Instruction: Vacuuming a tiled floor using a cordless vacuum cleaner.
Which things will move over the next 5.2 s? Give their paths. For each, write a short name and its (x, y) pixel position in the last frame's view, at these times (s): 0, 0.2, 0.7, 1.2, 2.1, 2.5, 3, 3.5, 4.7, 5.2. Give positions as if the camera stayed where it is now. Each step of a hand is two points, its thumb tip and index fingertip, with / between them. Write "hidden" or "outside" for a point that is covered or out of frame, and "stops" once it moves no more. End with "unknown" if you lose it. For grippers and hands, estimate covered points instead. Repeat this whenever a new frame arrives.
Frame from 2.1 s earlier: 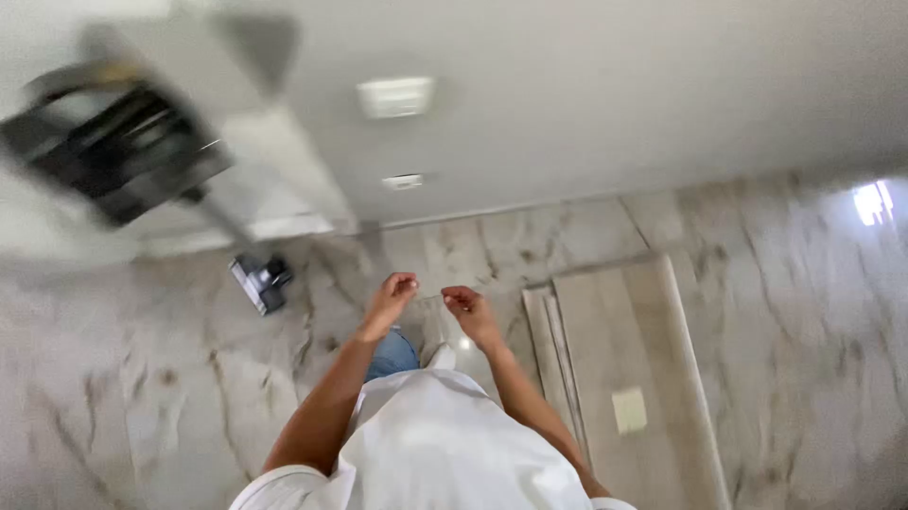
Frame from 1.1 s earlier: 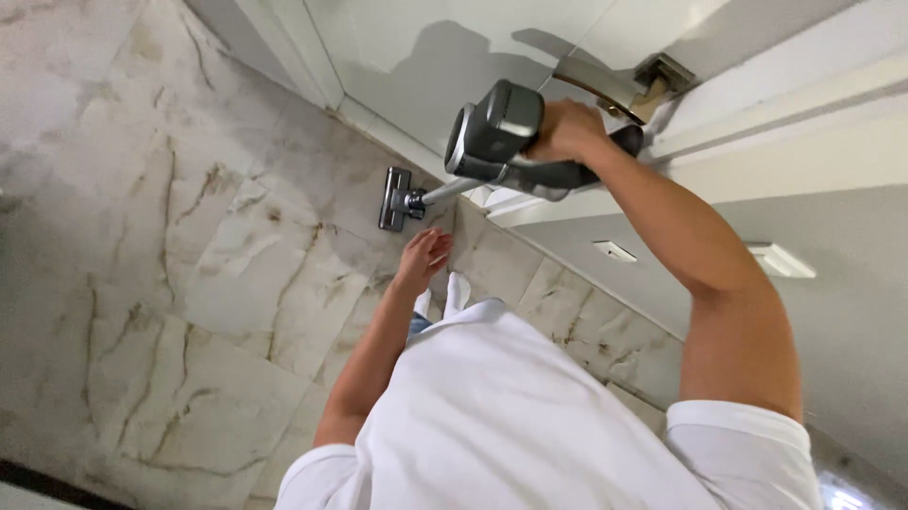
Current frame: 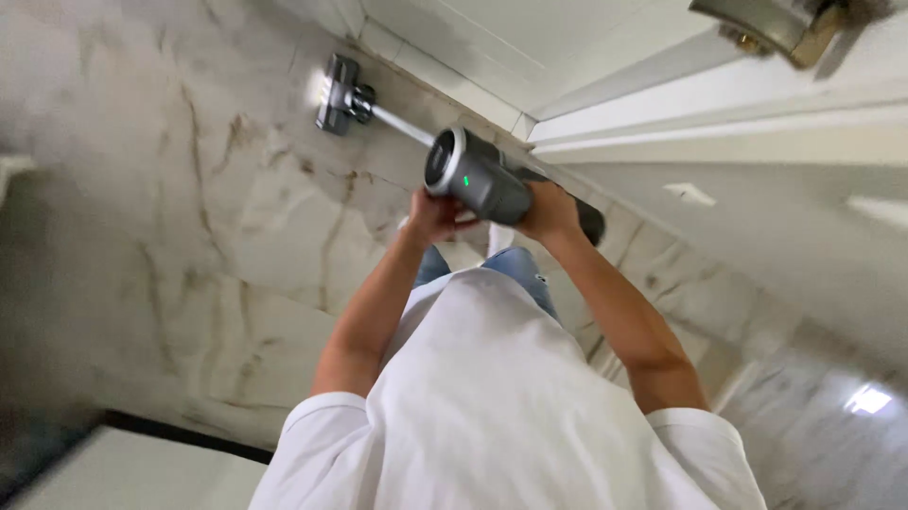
gray cordless stick vacuum: (475, 177) (485, 232) (524, 332) (542, 358) (488, 283) (501, 271) (300, 250) (407, 256) (306, 245) (221, 175)
left hand: (438, 178)/(465, 179) (442, 218)/(466, 232) (502, 291)/(504, 300) (544, 314)/(541, 333) (532, 259)/(501, 267) (537, 258)/(524, 252) (341, 245)/(315, 215) (427, 256)/(427, 254) (307, 245)/(319, 238) (240, 184)/(254, 161)
right hand: (506, 213)/(514, 191) (517, 275)/(518, 248) (532, 383)/(546, 370) (511, 393)/(528, 400) (469, 271)/(461, 285) (473, 254)/(460, 267) (246, 225)/(240, 245) (378, 231)/(366, 245) (297, 202)/(274, 217) (171, 110)/(163, 130)

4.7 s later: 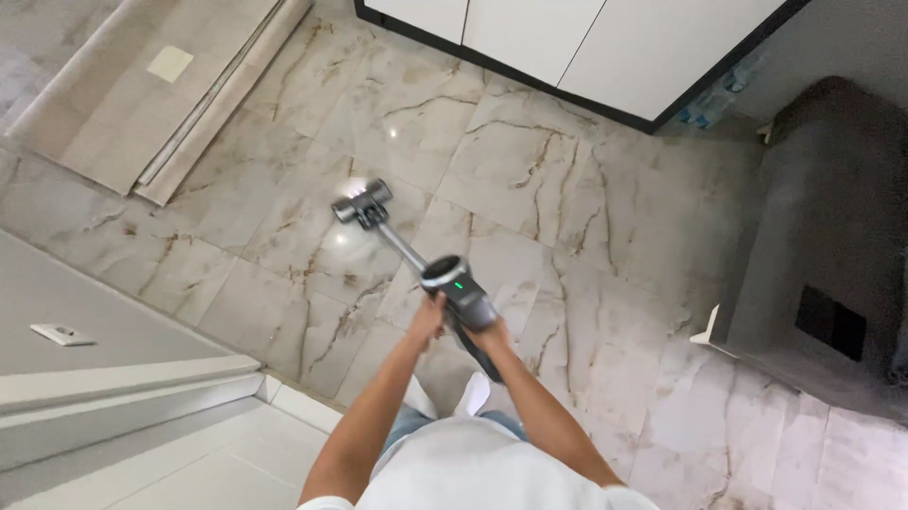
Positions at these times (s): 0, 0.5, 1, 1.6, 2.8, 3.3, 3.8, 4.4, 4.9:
gray cordless stick vacuum: (454, 288) (509, 347) (527, 336) (535, 342) (554, 359) (518, 306) (484, 317) (583, 223) (647, 139)
left hand: (445, 289)/(441, 294) (491, 341)/(486, 360) (517, 327)/(511, 329) (549, 385)/(509, 335) (560, 394)/(541, 364) (519, 351)/(501, 304) (478, 361)/(461, 327) (574, 260)/(557, 231) (643, 179)/(619, 166)
right hand: (461, 324)/(482, 311) (534, 398)/(544, 382) (529, 380)/(542, 376) (533, 390)/(546, 385) (537, 405)/(532, 404) (515, 357)/(513, 351) (532, 344)/(521, 331) (613, 215)/(605, 217) (663, 155)/(655, 159)

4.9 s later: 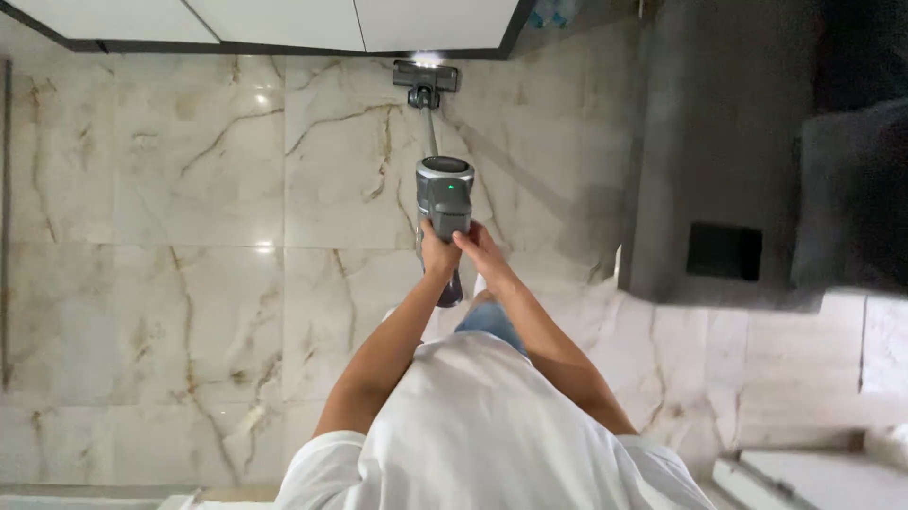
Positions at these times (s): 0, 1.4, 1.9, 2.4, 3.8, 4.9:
gray cordless stick vacuum: (444, 193) outside outside outside outside (384, 60)
left hand: (462, 234)/(432, 222) outside/(441, 8) outside outside outside/(353, 16) (391, 85)/(368, 108)
right hand: (454, 238)/(459, 222) outside outside outside outside (442, 39)/(431, 31)

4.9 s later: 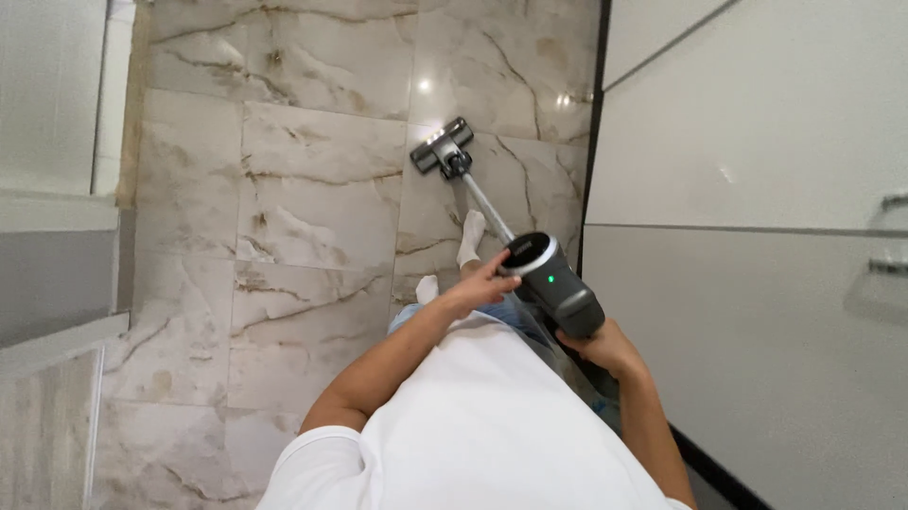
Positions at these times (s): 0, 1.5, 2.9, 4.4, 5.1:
gray cordless stick vacuum: (545, 278) outside outside outside outside
left hand: (520, 283)/(508, 252) outside outside outside outside
right hand: (556, 338)/(566, 327) outside outside outside outside

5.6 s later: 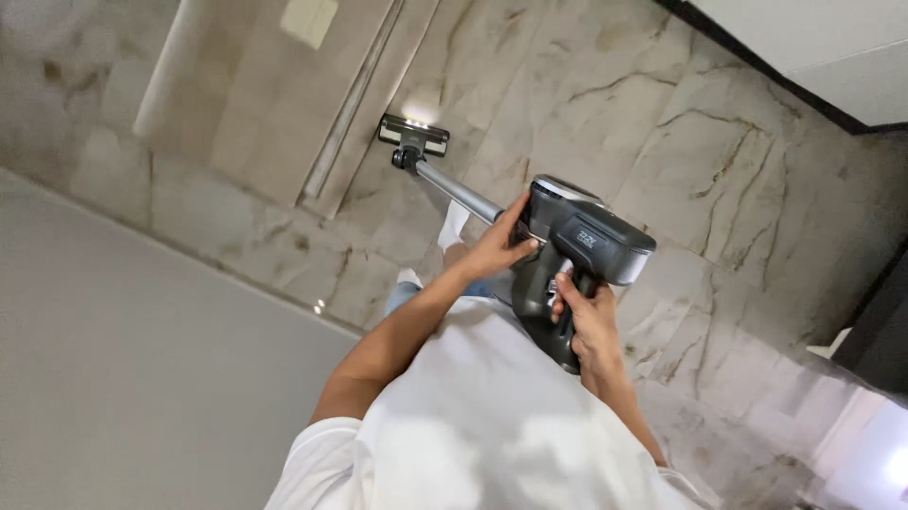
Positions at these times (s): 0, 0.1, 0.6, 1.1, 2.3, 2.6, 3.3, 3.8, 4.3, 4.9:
gray cordless stick vacuum: (565, 234) (580, 204) (611, 114) outside outside outside outside outside outside outside
left hand: (537, 246)/(526, 191) (547, 216)/(538, 161) (568, 136)/(571, 79) outside outside outside outside outside outside outside
right hand: (559, 277)/(566, 275) (567, 248)/(574, 248) (598, 150)/(604, 154) outside outside outside outside outside outside outside

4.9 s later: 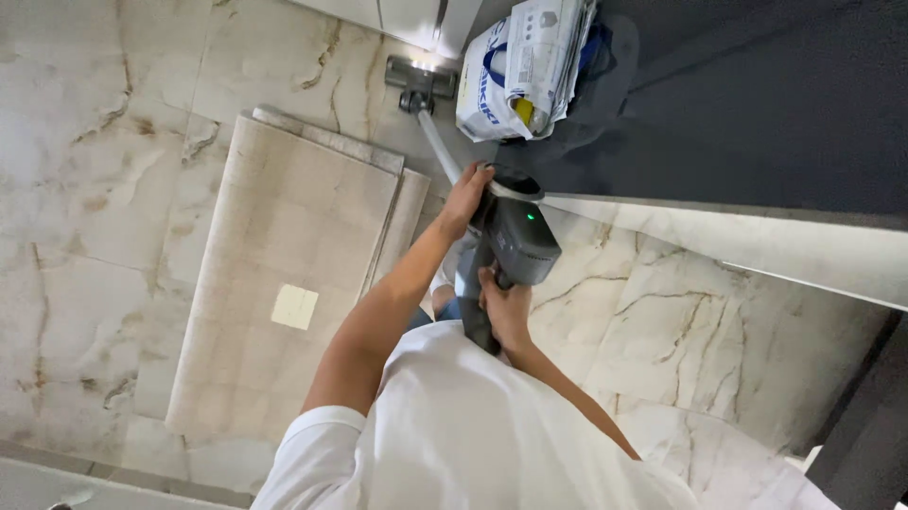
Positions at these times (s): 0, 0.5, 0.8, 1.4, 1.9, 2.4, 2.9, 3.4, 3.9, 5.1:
gray cordless stick vacuum: (511, 224) (515, 217) (488, 191) (358, 84) (233, 9) outside (269, 0) (228, 38) (388, 106) (534, 257)
left hand: (487, 169)/(486, 161) (479, 179)/(480, 175) (449, 154)/(458, 155) (317, 59)/(330, 62) outside/(209, 7) outside/(174, 8) (235, 8)/(248, 23) (199, 54)/(204, 63) (355, 108)/(352, 113) (484, 247)/(468, 226)
right hand: (480, 271)/(487, 274) (531, 275)/(539, 270) (529, 240)/(525, 206) (406, 123)/(403, 86) (275, 44)/(266, 10) (271, 38)/(276, 22) (339, 10)/outside (285, 50)/(272, 34) (450, 144)/(439, 128) (571, 317)/(572, 283)

